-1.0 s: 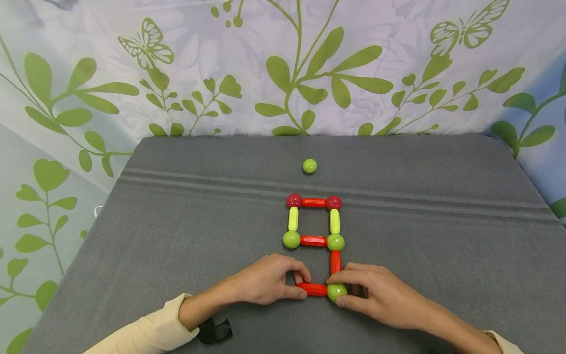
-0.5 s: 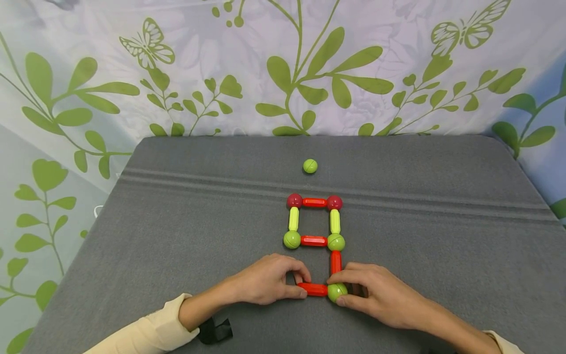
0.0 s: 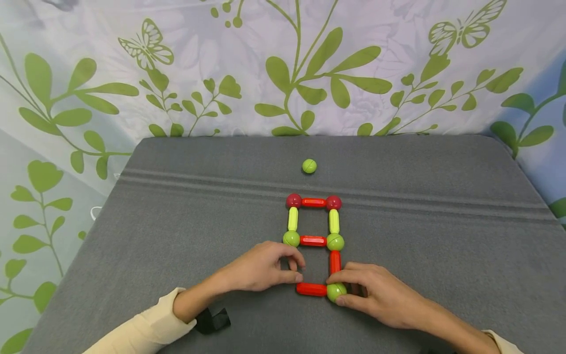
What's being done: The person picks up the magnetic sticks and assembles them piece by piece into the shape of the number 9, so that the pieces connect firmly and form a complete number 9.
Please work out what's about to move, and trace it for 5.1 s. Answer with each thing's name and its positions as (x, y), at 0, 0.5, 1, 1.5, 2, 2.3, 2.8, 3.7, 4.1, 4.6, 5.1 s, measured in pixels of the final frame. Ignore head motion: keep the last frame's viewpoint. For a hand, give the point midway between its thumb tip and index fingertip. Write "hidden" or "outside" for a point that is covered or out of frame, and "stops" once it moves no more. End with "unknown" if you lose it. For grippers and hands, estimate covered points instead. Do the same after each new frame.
green magnetic ball: (309, 166) (309, 166) (309, 166) (310, 165) (308, 167) (306, 167) (295, 169) (279, 204) (273, 213) (276, 244) (281, 266)
left hand: (306, 276) (294, 203) (306, 163) (316, 163) (313, 165) (314, 165) (301, 167) (285, 200) (279, 215) (282, 249) (288, 272)

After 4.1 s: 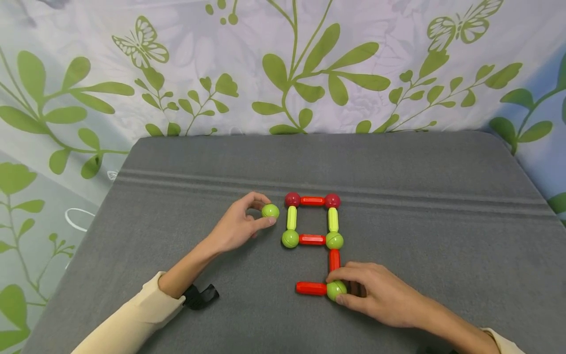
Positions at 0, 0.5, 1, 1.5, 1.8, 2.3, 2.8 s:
green magnetic ball: (271, 212) (274, 244) (279, 266) (282, 279) (284, 282) stops
left hand: (277, 214) (281, 249) (287, 271) (289, 287) (292, 289) (294, 292) (293, 295)

